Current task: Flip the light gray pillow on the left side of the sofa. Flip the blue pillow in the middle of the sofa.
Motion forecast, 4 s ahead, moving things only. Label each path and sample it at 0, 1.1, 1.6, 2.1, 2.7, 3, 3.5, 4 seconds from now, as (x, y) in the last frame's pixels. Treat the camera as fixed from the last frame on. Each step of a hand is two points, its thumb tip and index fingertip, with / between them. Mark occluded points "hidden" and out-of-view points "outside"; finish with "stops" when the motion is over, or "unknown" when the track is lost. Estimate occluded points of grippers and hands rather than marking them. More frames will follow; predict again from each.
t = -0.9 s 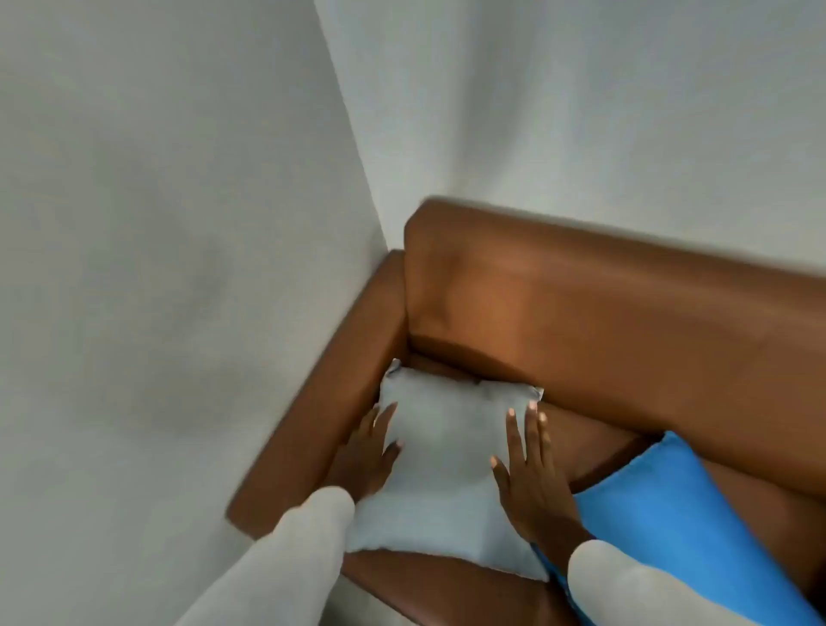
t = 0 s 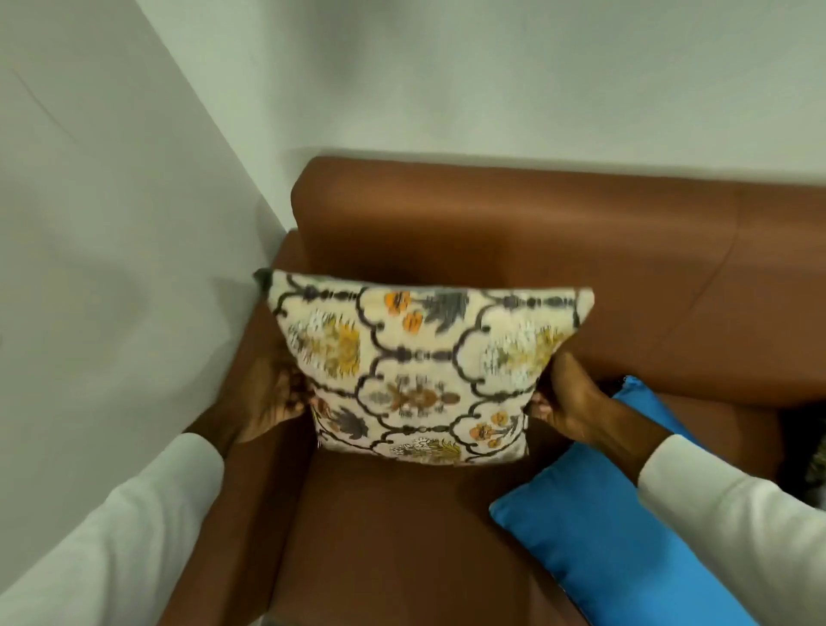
cream floral pillow with gray back: (421, 372) (420, 365) (371, 356) stops
blue pillow with fan pattern: (619, 529) (619, 529) (697, 554) (715, 549) (749, 411) (705, 406) (701, 394) (739, 422)
left hand: (292, 336)/(318, 366) (407, 341)/(368, 301) (627, 468)/(622, 427) (633, 439)/(616, 432) (600, 401)/(600, 409) (599, 385)/(575, 370) (665, 376)/(615, 324) outside/(786, 416)
right hand: (540, 360)/(531, 371) (484, 368)/(517, 331) (703, 515)/(733, 494) (789, 568)/(779, 548) outside/(811, 376) (803, 384)/(788, 378) (722, 405)/(756, 369) outside

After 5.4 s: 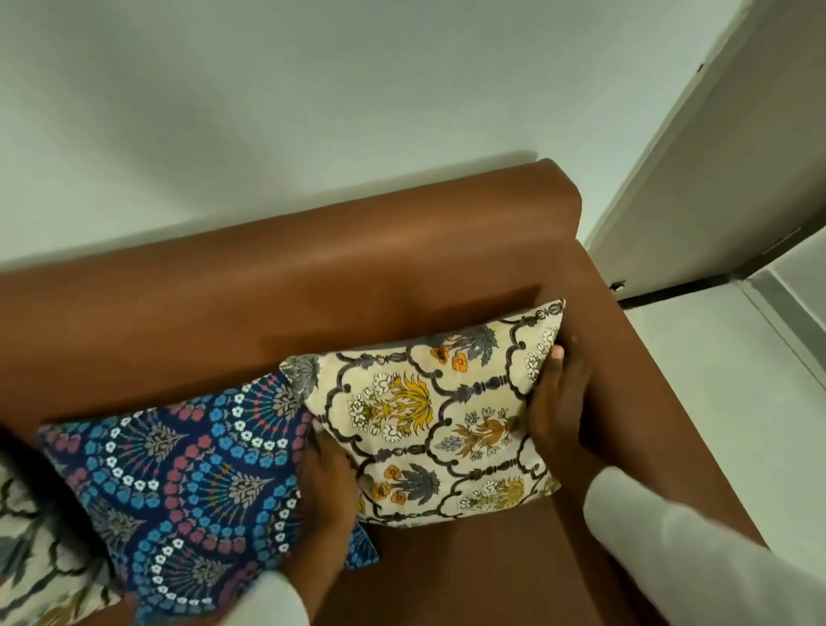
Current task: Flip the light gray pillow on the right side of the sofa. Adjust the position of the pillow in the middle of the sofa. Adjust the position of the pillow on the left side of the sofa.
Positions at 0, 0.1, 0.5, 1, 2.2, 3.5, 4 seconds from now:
cream floral pillow with gray back: (45, 549) (45, 549) (45, 549) (45, 549) (45, 549) (45, 549) outside
blue pillow with fan pattern: (200, 503) (200, 503) (200, 503) (200, 503) (204, 499) (222, 466) (222, 466)
cream floral pillow with gray back: (436, 419) (434, 420) (432, 418) (469, 396) (514, 392) (514, 392) hidden
left hand: (323, 421)/(328, 423) (381, 433)/(344, 393) (411, 383)/(359, 340) (396, 420)/(349, 425) (147, 451)/(128, 431) outside outside
right hand: (560, 348)/(565, 338) (513, 382)/(536, 342) (507, 388)/(531, 378) (524, 316)/(530, 317) (242, 518)/(313, 471) outside/(36, 482) outside

